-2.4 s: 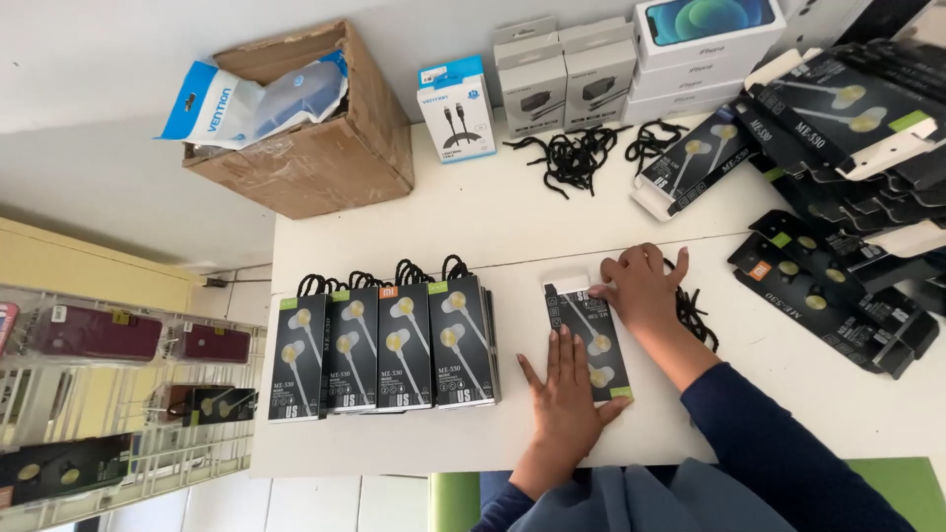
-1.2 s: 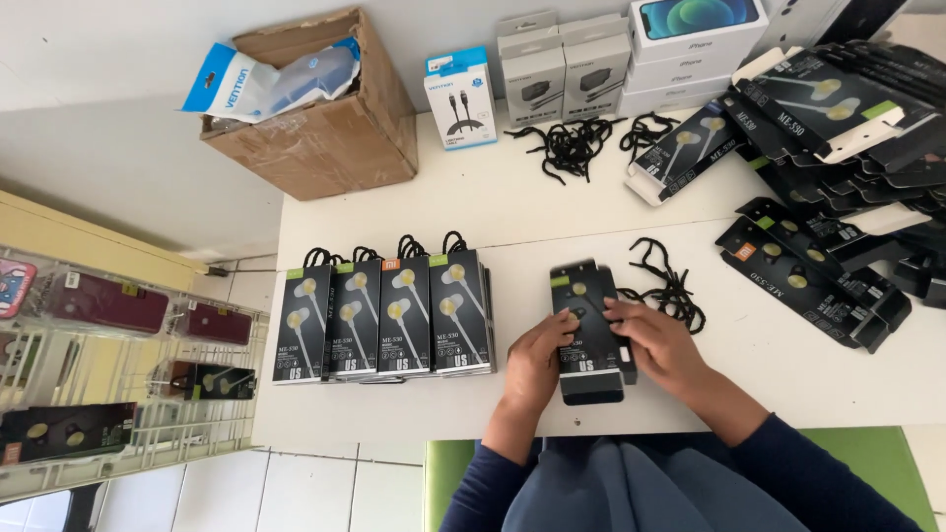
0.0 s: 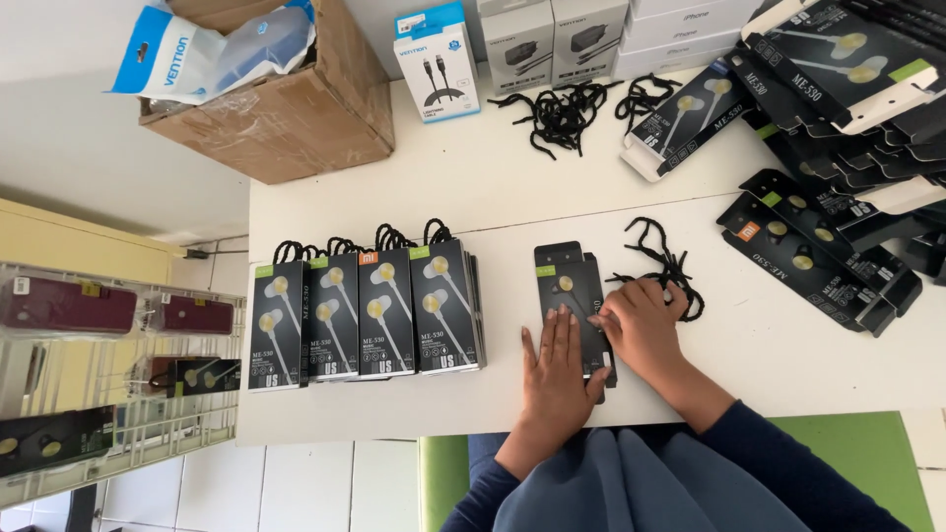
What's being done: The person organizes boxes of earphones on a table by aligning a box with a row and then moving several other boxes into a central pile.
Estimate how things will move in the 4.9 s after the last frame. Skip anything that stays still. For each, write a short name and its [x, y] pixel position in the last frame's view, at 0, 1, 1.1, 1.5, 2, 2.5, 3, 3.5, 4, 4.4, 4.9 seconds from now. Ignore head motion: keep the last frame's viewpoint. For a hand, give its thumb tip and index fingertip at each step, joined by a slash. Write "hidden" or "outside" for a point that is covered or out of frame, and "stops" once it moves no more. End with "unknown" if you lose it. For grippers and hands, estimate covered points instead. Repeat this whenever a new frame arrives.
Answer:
black ME-530 earphone box: [572, 315] [571, 314] [567, 315] [569, 308] [569, 313] [587, 311] [579, 303] [578, 308] [577, 306] [598, 322] [616, 326]
left hand: [607, 366]/[573, 317] [612, 377]/[564, 321] [610, 380]/[566, 321] [608, 368]/[570, 317] [611, 370]/[566, 318] [620, 372]/[584, 317] [594, 368]/[573, 316] [603, 358]/[573, 311] [603, 357]/[574, 309] [583, 358]/[568, 314] [594, 329]/[582, 297]
right hand: [599, 314]/[611, 321] [561, 309]/[570, 283] [560, 307]/[566, 298] [545, 276]/[559, 257] [593, 280]/[601, 269] [595, 337]/[587, 318] [587, 351]/[576, 334] [617, 272]/[616, 270] [602, 304]/[607, 281] [613, 314]/[627, 275] [629, 326]/[647, 282]

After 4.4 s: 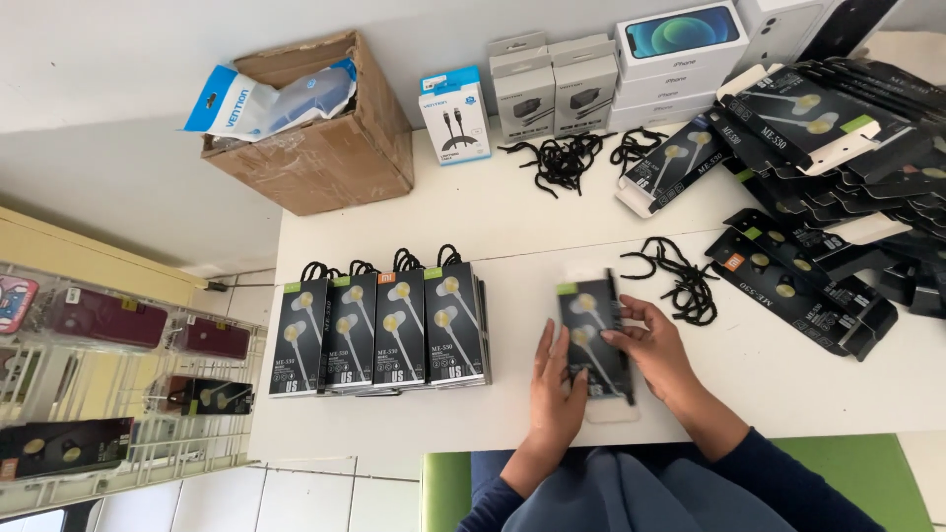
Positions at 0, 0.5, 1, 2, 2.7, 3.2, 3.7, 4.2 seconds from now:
black ME-530 earphone box: [594, 340] [608, 336] [594, 352] [605, 307] [580, 299] [571, 311] [576, 337] [578, 350]
left hand: [581, 372]/[566, 329] [588, 340]/[577, 312] [568, 325]/[572, 327] [579, 330]/[578, 357] [556, 330]/[563, 356] [548, 314]/[557, 321] [554, 312]/[565, 335] [558, 321]/[555, 313]
right hand: [608, 334]/[621, 300] [619, 335]/[635, 297] [614, 338]/[615, 334] [623, 301]/[644, 325] [604, 345]/[617, 356] [598, 357]/[611, 365] [601, 344]/[615, 349] [598, 342]/[610, 343]

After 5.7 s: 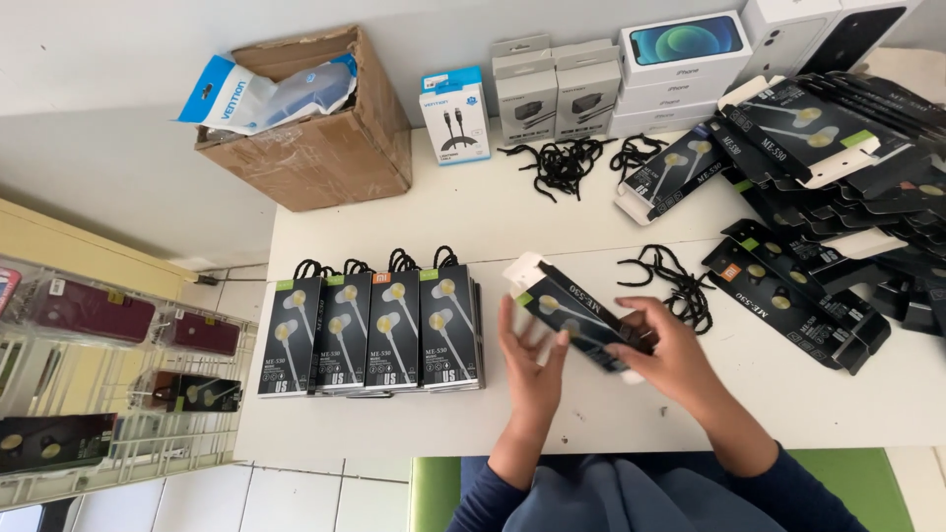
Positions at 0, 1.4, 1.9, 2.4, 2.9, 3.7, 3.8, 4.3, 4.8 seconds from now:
black ME-530 earphone box: [576, 315] [602, 382] [597, 371] [596, 381] [588, 343] [585, 331] [586, 329] [592, 332] [612, 341]
short black cord handle: [643, 270] [643, 270] [643, 270] [643, 270] [643, 270] [643, 270] [643, 270] [636, 272] [628, 300]
left hand: [567, 337]/[500, 304] [595, 395]/[570, 345] [593, 386]/[563, 327] [589, 389]/[576, 340] [600, 343]/[607, 309] [627, 364]/[624, 351] [628, 357]/[624, 346] [627, 325]/[619, 293] [647, 366]/[630, 328]
right hand: [610, 355]/[620, 303] [610, 355]/[625, 325] [621, 332]/[615, 323] [613, 352]/[613, 345] [615, 355]/[620, 313] [622, 370]/[624, 367] [622, 360]/[626, 362] [639, 296]/[631, 290] [638, 311]/[625, 303]

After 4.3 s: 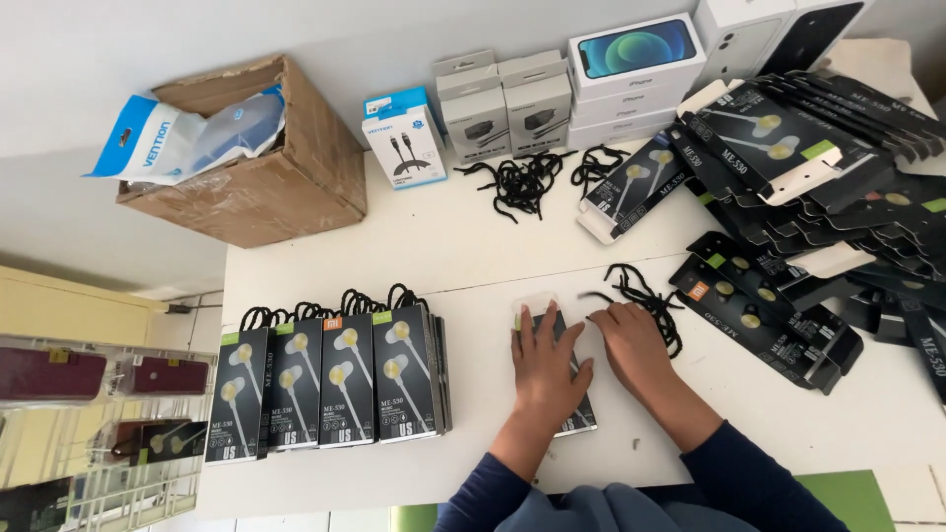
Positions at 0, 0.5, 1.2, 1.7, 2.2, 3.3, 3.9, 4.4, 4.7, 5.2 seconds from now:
black ME-530 earphone box: [554, 369] [567, 393] [537, 430] [538, 428] [529, 430] [530, 431] [539, 428] [540, 425] [536, 426] [528, 431]
short black cord handle: [600, 297] [589, 335] [565, 415] [582, 442] [562, 437] [564, 410] [583, 387] [576, 385] [573, 395] [563, 413]
left hand: [590, 361]/[580, 326] [605, 417]/[582, 382] [575, 432]/[538, 425] [574, 430]/[538, 423] [540, 430]/[534, 428] [569, 448]/[521, 417] [579, 440]/[527, 405] [577, 439]/[527, 404] [576, 439]/[520, 405] [534, 439]/[522, 406]
right hand: [604, 324]/[595, 317] [595, 354]/[582, 345] [573, 410]/[564, 413] [570, 415]/[550, 404] [560, 435]/[548, 421] [600, 395]/[575, 395] [573, 386]/[576, 371] [558, 380]/[565, 370] [564, 406]/[554, 384] [549, 419]/[551, 411]

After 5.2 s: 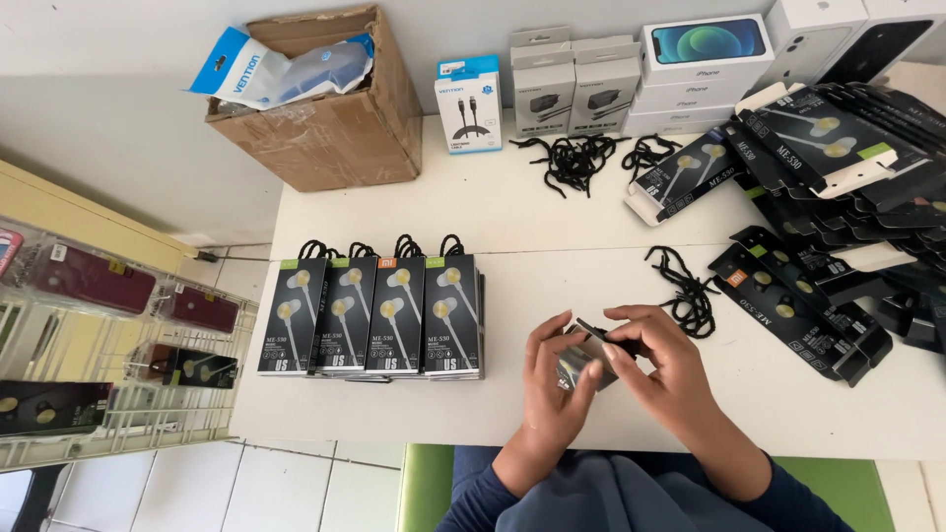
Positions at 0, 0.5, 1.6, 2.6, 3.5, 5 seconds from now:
black ME-530 earphone box: [587, 359] [584, 359] [605, 359] [601, 339] stops
short black cord handle: [624, 344] [617, 331] [617, 323] [608, 283] [615, 329] [610, 334]
left hand: [595, 364]/[582, 338] [582, 346]/[583, 344] [632, 379]/[578, 330] [596, 347]/[582, 327] [580, 344]/[581, 336] [585, 352]/[582, 337]
right hand: [609, 349]/[610, 345] [621, 348]/[609, 344] [633, 325]/[642, 318] [630, 335]/[627, 325] [629, 348]/[635, 332] [615, 347]/[630, 332]

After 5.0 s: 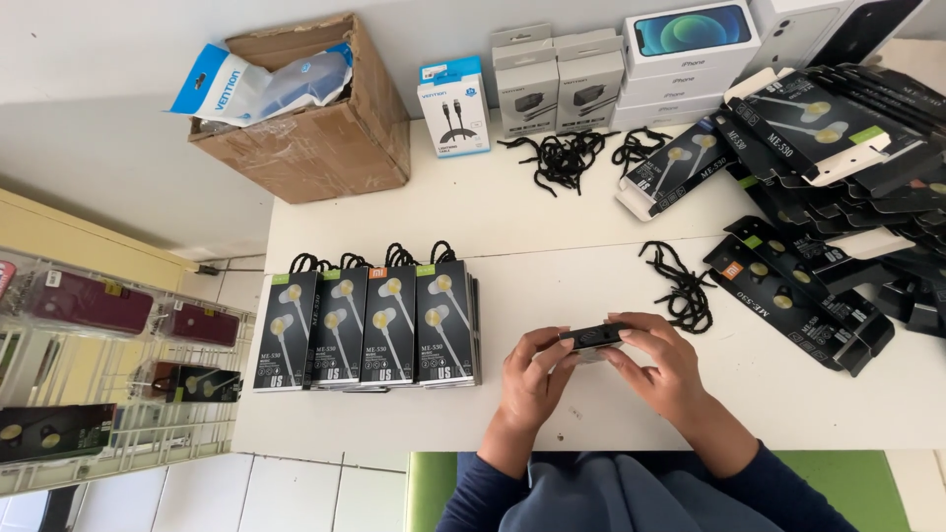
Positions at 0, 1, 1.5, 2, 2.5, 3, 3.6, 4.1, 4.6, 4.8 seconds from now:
black ME-530 earphone box: [593, 340] [576, 373] stops
short black cord handle: [596, 334] [569, 297] [565, 294] stops
left hand: [574, 352]/[569, 338] [590, 345]/[562, 307] [604, 359]/[572, 316] [597, 456]/[544, 350] [593, 440]/[545, 354] stops
right hand: [604, 346]/[617, 331] [590, 312]/[588, 304] [560, 297]/[565, 293] [587, 396]/[595, 321] [573, 354]/[576, 311] [554, 353]/[570, 299] [547, 319]/[572, 307] [569, 436]/[565, 325] [569, 327]/[585, 308] [575, 312]/[581, 301]

